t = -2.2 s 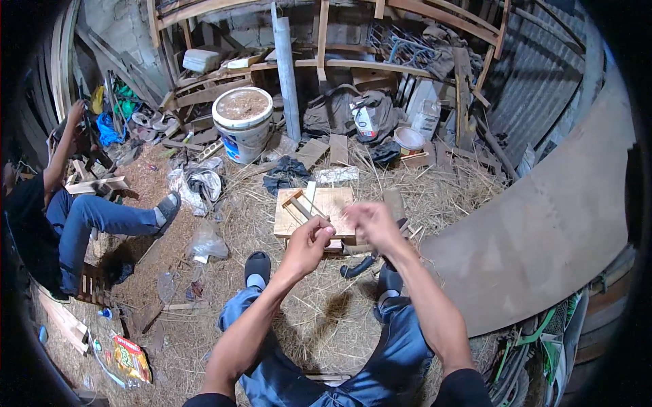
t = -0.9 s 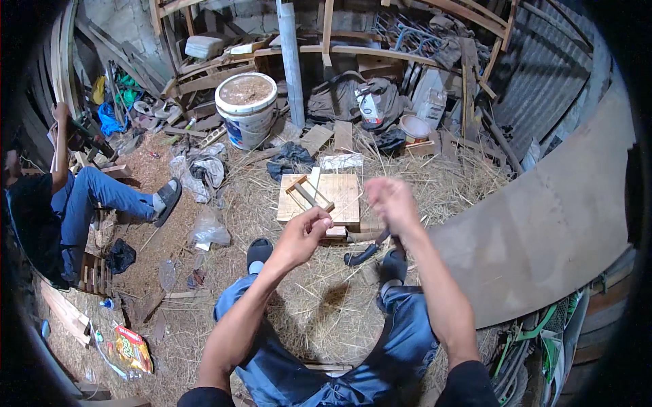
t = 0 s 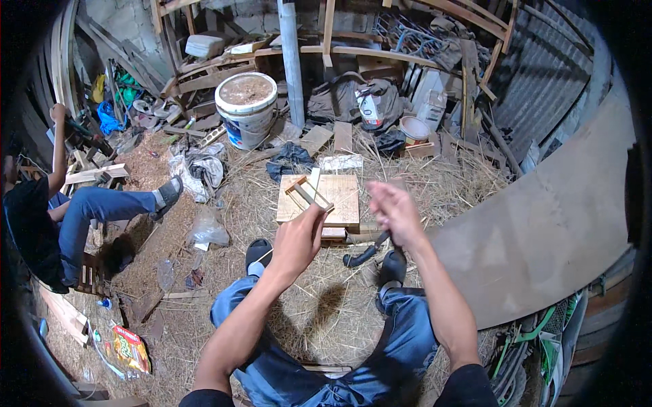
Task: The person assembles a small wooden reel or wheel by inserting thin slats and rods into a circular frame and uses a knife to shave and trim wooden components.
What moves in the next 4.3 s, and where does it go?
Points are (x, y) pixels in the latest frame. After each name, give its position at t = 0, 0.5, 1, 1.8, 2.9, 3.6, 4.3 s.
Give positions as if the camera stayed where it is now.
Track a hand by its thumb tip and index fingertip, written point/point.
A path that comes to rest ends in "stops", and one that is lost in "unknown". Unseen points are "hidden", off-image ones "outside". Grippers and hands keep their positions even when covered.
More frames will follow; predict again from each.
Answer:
small wooden reel frame with rods: (308, 196) (308, 196) (308, 196) (308, 196) (308, 196) (310, 195) (336, 203)
small dark-handled knife: (393, 232) (381, 219) (388, 214) (356, 216) (364, 206) (382, 201) (379, 204)
long thin bamboo stick: (292, 234) (299, 235) (305, 238) (314, 225) (305, 176) (386, 165) (387, 131)
left hand: (323, 220)/(320, 216) (336, 220)/(332, 217) (340, 218)/(337, 217) (333, 215)/(331, 210) (332, 194)/(332, 190) (325, 212)/(319, 207) (320, 192)/(317, 181)
right hand: (375, 190)/(366, 191) (370, 188)/(363, 195) (372, 185)/(368, 193) (350, 200)/(342, 205) (356, 208)/(357, 207) (378, 203)/(382, 202) (355, 182)/(351, 187)

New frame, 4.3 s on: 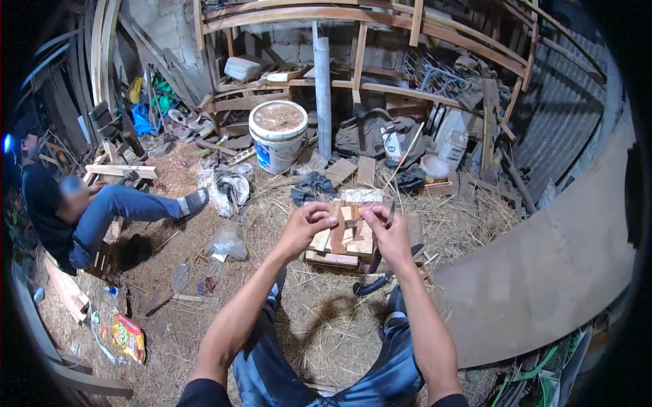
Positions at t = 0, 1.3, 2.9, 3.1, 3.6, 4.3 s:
small wooden reel frame with rods: (344, 228) (341, 234) (345, 237) (347, 237) (344, 244) (342, 256)
long thin bamboo stick: (397, 169) (374, 187) (370, 183) (371, 183) (358, 179) (405, 184)
left hand: (333, 220)/(332, 210) (337, 227)/(339, 228) (338, 232)/(344, 233) (337, 229)/(340, 230) (339, 238)/(340, 230) (336, 244)/(346, 239)
right hand: (365, 213)/(361, 217) (351, 232)/(350, 233) (356, 232)/(354, 234) (355, 232)/(354, 234) (358, 233)/(356, 236) (363, 219)/(362, 222)

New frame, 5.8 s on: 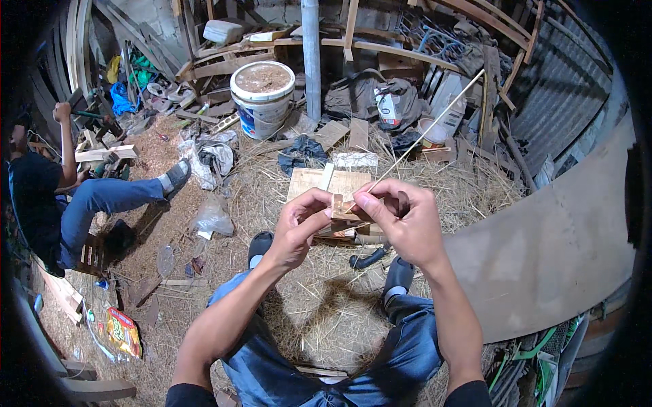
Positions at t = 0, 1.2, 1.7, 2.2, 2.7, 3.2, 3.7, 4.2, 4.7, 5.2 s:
small wooden reel frame with rods: (344, 217) (342, 211) (327, 195) (341, 195) (332, 203) stops
small dark-handled knife: (401, 209) (403, 205) (397, 192) (396, 195) (417, 194) (392, 212) (383, 214) (379, 216) (447, 223) (379, 214)
long thin bamboo stick: (418, 140) (421, 141) (379, 180) (383, 178) (370, 182) (344, 201) (353, 214) (343, 220) (330, 233) (342, 227)
left hand: (331, 212)/(338, 203) (339, 212)/(340, 203) (341, 211)/(345, 208) (336, 221)/(351, 211) (350, 200)/(353, 192) (346, 202)/(349, 198) (357, 216)/(361, 215) (348, 219)/(352, 215) (351, 222)/(354, 222) (353, 223)/(353, 222)
right hand: (363, 198)/(362, 198) (370, 189)/(367, 190) (385, 193)/(387, 193) (377, 198)/(381, 197) (385, 183)/(382, 181) (384, 194)/(376, 186) (382, 200)/(378, 203) (377, 204)/(373, 203) (444, 170)/(438, 173) (375, 204)/(371, 207)

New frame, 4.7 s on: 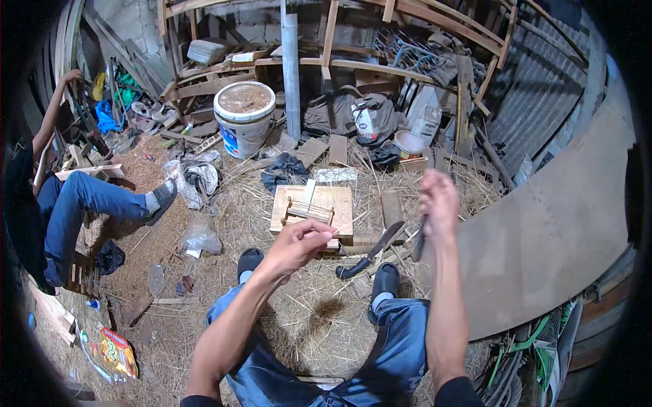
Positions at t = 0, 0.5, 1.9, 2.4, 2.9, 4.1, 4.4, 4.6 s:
small dark-handled knife: (423, 226) (359, 222) (389, 242) (399, 239) (397, 234) (384, 247) (378, 204) (357, 218)
long thin bamboo stick: (316, 242) (326, 236) (315, 237) (316, 239) (305, 233) (320, 237) (309, 223) hidden
left hand: (334, 231)/(336, 231) (336, 232)/(336, 232) (322, 240)/(338, 218) (331, 237)/(345, 219) (322, 225)/(323, 219) (319, 239)/(317, 243) (311, 223)/(309, 218) (317, 209)/(319, 204)
right hand: (417, 178)/(412, 182) (355, 213)/(351, 217) (376, 202)/(376, 206) (388, 188)/(383, 195) (388, 191)/(382, 190) (375, 199)/(368, 202) (364, 201)/(366, 197) (355, 219)/(352, 215)

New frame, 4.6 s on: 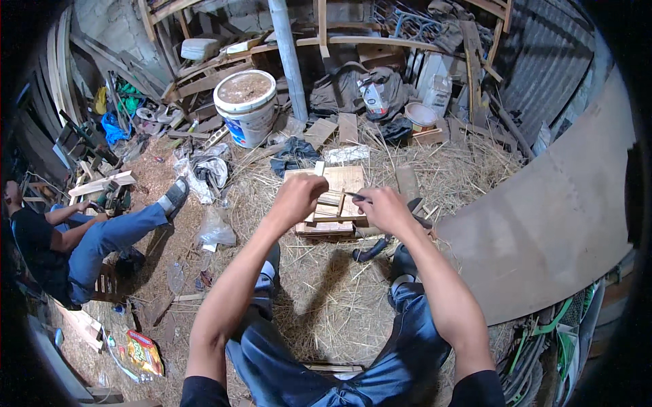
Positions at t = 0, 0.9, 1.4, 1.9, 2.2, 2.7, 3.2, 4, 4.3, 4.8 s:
small wooden reel frame with rods: (325, 203) (332, 195) (313, 205) (316, 192) (311, 201) (316, 205) (323, 201) (327, 194) (328, 202) (327, 229)
small dark-handled knife: (365, 199) (399, 188) (389, 171) (386, 195) (384, 207) (388, 209) (387, 211) (378, 211) (382, 199) (382, 196)
long thin bamboo stick: hidden hidden (376, 139) (400, 134) (402, 147) (415, 149) (420, 157) (433, 162) (410, 164) (378, 167)
left hand: (321, 193)/(323, 188) (321, 197)/(324, 194) (312, 171)/(314, 171) (310, 185)/(317, 191) (304, 199)/(311, 205) (316, 207)/(323, 207) (320, 209)/(324, 209) (324, 208)/(324, 204) (331, 206)/(330, 202) (342, 213)/(337, 200)
right hand: (363, 201)/(360, 197) (393, 190)/(397, 190) (363, 162)/(364, 164) (352, 179)/(349, 180) (355, 184)/(351, 185) (353, 194)/(348, 192) (349, 198)/(342, 194) (348, 202)/(350, 196) (355, 188)/(356, 186) (353, 190)/(358, 200)

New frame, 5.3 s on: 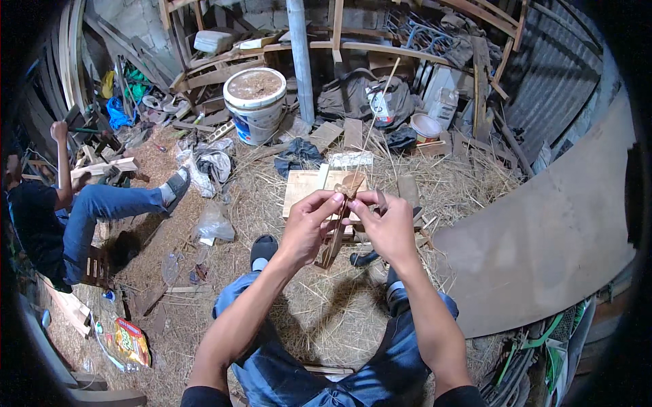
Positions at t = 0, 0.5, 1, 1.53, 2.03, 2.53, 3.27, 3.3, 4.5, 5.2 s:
small wooden reel frame with rods: (338, 224) (331, 211) (366, 206) (361, 187) (353, 181) (347, 189) (346, 201) stops
small dark-handled knife: (381, 209) (380, 207) (405, 208) (400, 206) (359, 229) (350, 240) (350, 247) (350, 247) (348, 249) (344, 249)
long thin bamboo stick: (373, 124) (387, 124) (423, 135) (414, 140) (399, 170) (403, 202) (403, 224) (402, 224) (400, 230) (398, 227)
left hand: (339, 196)/(345, 198) (341, 194)/(338, 189) (316, 193)/(336, 207) (323, 201)/(347, 201) (290, 187)/(315, 187) (279, 179)/(301, 179) (269, 177)/(293, 175) (268, 177)/(293, 176) (260, 177)/(296, 179) (259, 180)/(297, 179)
right hand: (356, 205)/(359, 203) (351, 198)/(348, 196) (394, 174)/(388, 178) (383, 180)/(378, 182) (335, 223)/(335, 215) (319, 237)/(315, 226) (318, 247)/(313, 234) stops

